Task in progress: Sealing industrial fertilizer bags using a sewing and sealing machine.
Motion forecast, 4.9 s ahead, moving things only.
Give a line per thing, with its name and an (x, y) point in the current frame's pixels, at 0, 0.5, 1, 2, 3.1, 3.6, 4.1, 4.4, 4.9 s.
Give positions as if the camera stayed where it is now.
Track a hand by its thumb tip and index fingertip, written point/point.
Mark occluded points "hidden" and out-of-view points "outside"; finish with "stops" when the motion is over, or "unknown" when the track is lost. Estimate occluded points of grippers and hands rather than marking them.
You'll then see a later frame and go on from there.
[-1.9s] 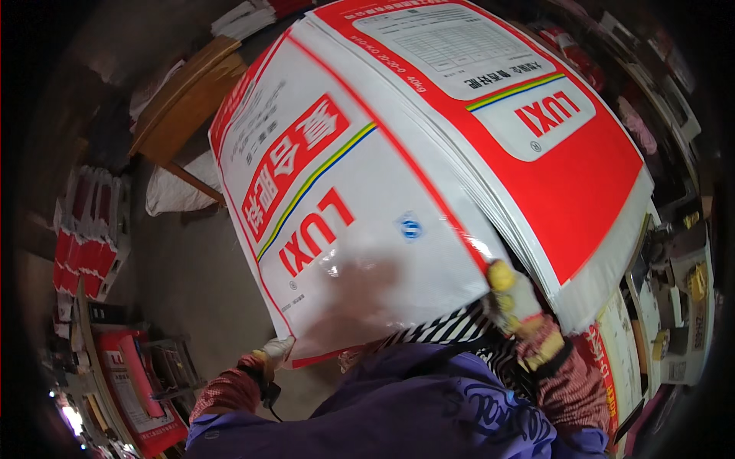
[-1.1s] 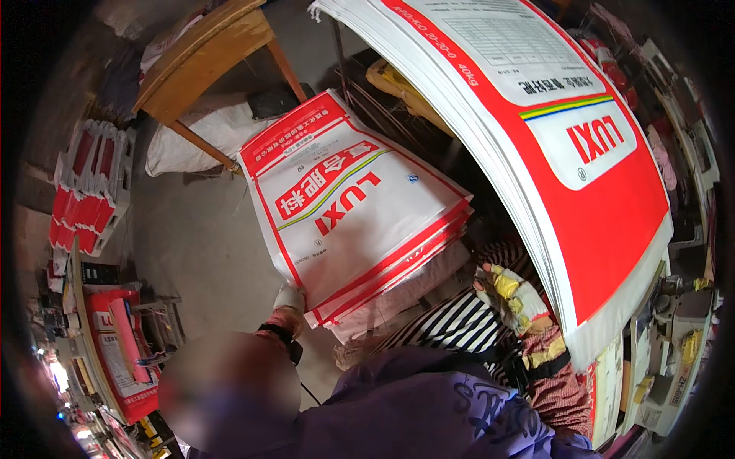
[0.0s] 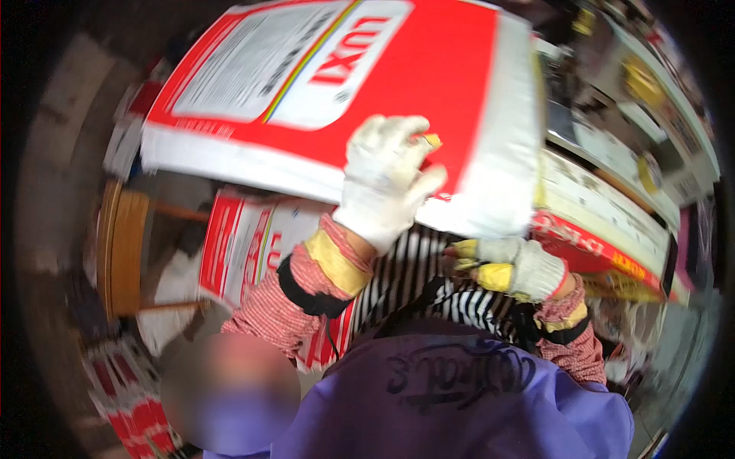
red and white LUXI fertilizer bag: (339, 80) (344, 65) (343, 64) (335, 91) (340, 80) (353, 121) (365, 124) (338, 178) (424, 199)
left hand: (429, 180)/(422, 146) (462, 140)/(457, 131) (468, 120)/(462, 119) (401, 245)/(407, 232) outside outside outside outside (518, 64)/(526, 65)
right hand: (476, 278)/(457, 253) (532, 149)/(521, 142) (477, 120)/(479, 127) (493, 62)/(476, 55) (344, 232)/(321, 211) (553, 171)/(564, 153) (511, 162)/(512, 164) (504, 154)/(499, 142) (556, 254)/(548, 243)

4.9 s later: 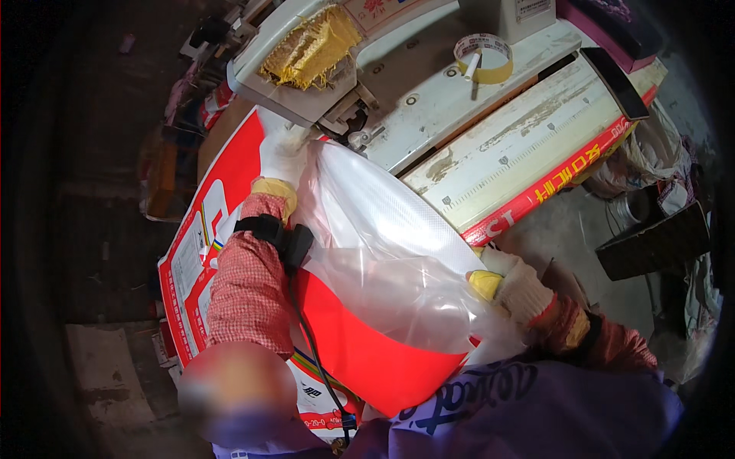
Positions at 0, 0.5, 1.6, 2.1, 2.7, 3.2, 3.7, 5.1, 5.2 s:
red and white LUXI fertilizer bag: (362, 304) (358, 315) (261, 171) (272, 189) (270, 233) (272, 254) (248, 248) (267, 244) (259, 233)
left hand: (304, 136)/(309, 127) (317, 160)/(322, 155) (402, 306)/(436, 213) (349, 281)/(357, 259) (395, 398)/(399, 394) (415, 404)/(414, 397) (326, 413)/(323, 397) (424, 366)/(422, 345) (414, 352)/(415, 335)
right hand: (469, 278)/(462, 265) (466, 318)/(467, 290) (370, 177)/(374, 182) (350, 180)/(356, 181) (389, 306)/(364, 292) (369, 207)/(373, 188) (360, 197)/(364, 183) (330, 212)/(344, 211) (331, 209)/(345, 208)

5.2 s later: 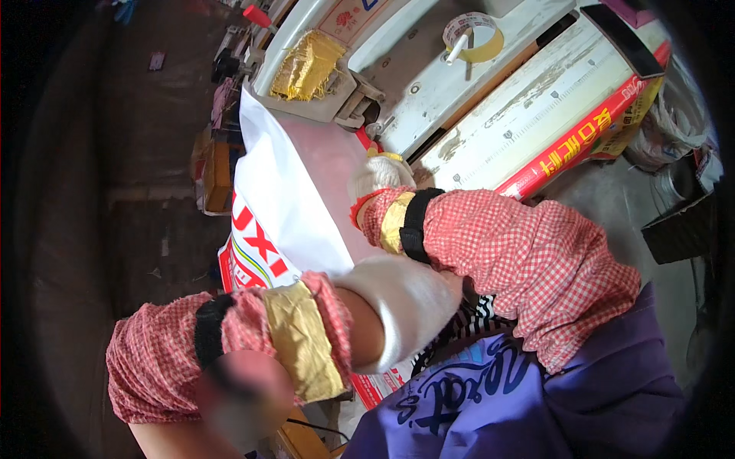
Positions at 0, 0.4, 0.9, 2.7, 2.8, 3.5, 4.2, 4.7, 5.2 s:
red and white LUXI fertilizer bag: (293, 218) (303, 183) (281, 209) (294, 308) (289, 318) (332, 391) (379, 373) (348, 373) (348, 373)
left hand: (415, 316)/(419, 301) (307, 251)/(307, 244) (381, 217)/(382, 211) (301, 376)/(309, 362) (315, 384)/(322, 368) (437, 420)/(444, 416) (449, 410)/(455, 412) (389, 390)/(380, 391) (379, 243)/(362, 232)
right hand: (361, 193)/(375, 191) (383, 191)/(397, 192) (370, 167)/(374, 163) (389, 169)/(377, 155) (419, 194)/(427, 173) (370, 303)/(382, 298) (377, 314)/(385, 319) (400, 356)/(387, 354) (382, 171)/(383, 175)

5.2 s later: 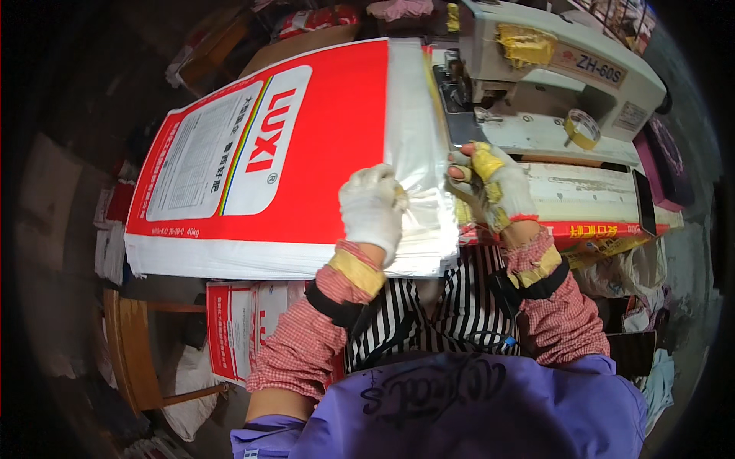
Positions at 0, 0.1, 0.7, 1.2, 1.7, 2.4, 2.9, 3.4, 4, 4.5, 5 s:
red and white LUXI fertilizer bag: (276, 149) (279, 152) (270, 149) (261, 162) (260, 192) (274, 222) (295, 186) (299, 210) (317, 248) (380, 251) (380, 251)
left hand: (407, 201)/(395, 180) (394, 190)/(385, 173) (356, 146)/(362, 157) (324, 292)/(310, 286) (352, 155)/(363, 144) (380, 42)/(375, 37) outside outside (416, 32)/(409, 31) (433, 89)/(433, 92) (434, 102)/(443, 99)
right hand: (475, 147)/(466, 150) (457, 149)/(449, 149) (385, 197)/(384, 197) (346, 180)/(337, 182) (366, 100)/(355, 92) (331, 194)/(313, 172) (413, 282)/(400, 275) (476, 199)/(484, 163) (425, 225)/(418, 202) (515, 283)/(517, 256) (495, 307)/(496, 271)

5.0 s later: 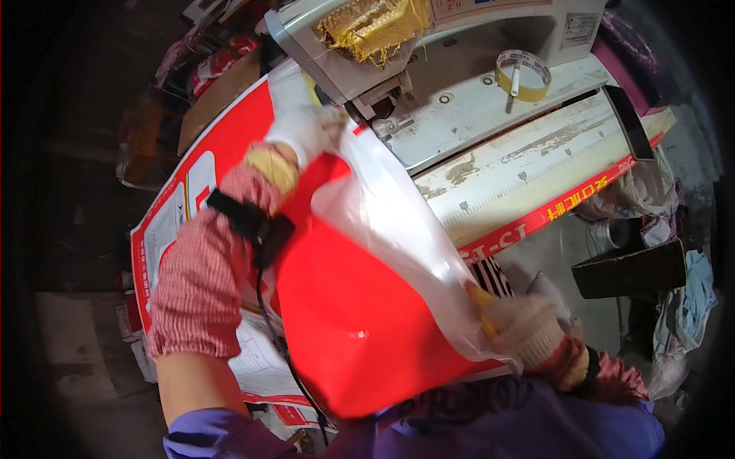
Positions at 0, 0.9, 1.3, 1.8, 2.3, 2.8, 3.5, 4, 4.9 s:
red and white LUXI fertilizer bag: (362, 293) (293, 162) (276, 194) (267, 168) (252, 217) (252, 160) (261, 247) (264, 251) (272, 217)
left hand: (335, 129)/(345, 118) (420, 334)/(433, 284) (252, 374)/(207, 327) (375, 373)/(354, 364) (249, 358)/(268, 311) (312, 356)/(306, 317) (401, 398)/(392, 391) (377, 446)/(374, 433) (419, 371)/(407, 363)
right hand: (482, 328)/(474, 288) (367, 177)/(359, 165) (361, 178)/(360, 181) (389, 242)/(394, 231) (366, 180)/(377, 175) (357, 177)/(366, 179) (356, 271)/(353, 266) (376, 203)/(378, 187) (381, 226)/(378, 226)

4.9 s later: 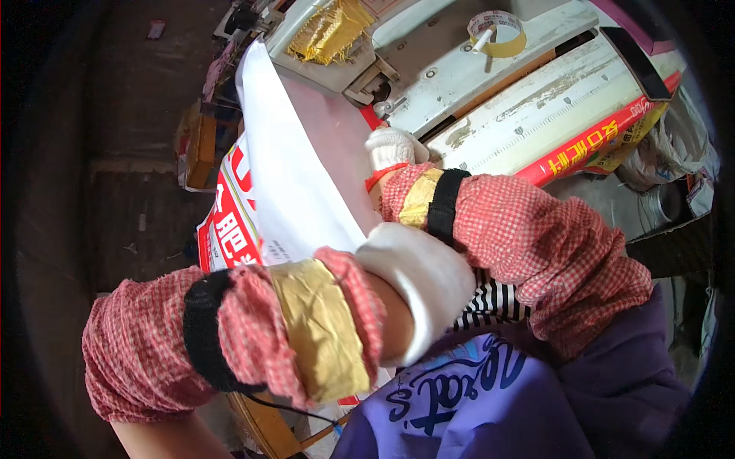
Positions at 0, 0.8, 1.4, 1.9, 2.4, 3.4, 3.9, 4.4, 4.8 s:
red and white LUXI fertilizer bag: (293, 189) (290, 209) (289, 210) (289, 213) (289, 199) (292, 203) (287, 207) (289, 207) (254, 148)
left hand: (404, 315)/(399, 308) (381, 350)/(385, 341) (387, 345)/(385, 335) (385, 238)/(390, 219) (427, 252)/(434, 248) (409, 209)/(398, 204) (427, 273)/(404, 258) (414, 327)/(413, 323) (370, 161)/(369, 158)
right hand: (397, 195)/(396, 195) (395, 230)/(390, 215) (401, 248)/(390, 241) (414, 155)/(403, 128) (397, 188)/(416, 145) (408, 176)/(408, 142) (411, 176)/(411, 151) (405, 175)/(410, 165) (372, 125)/(364, 129)

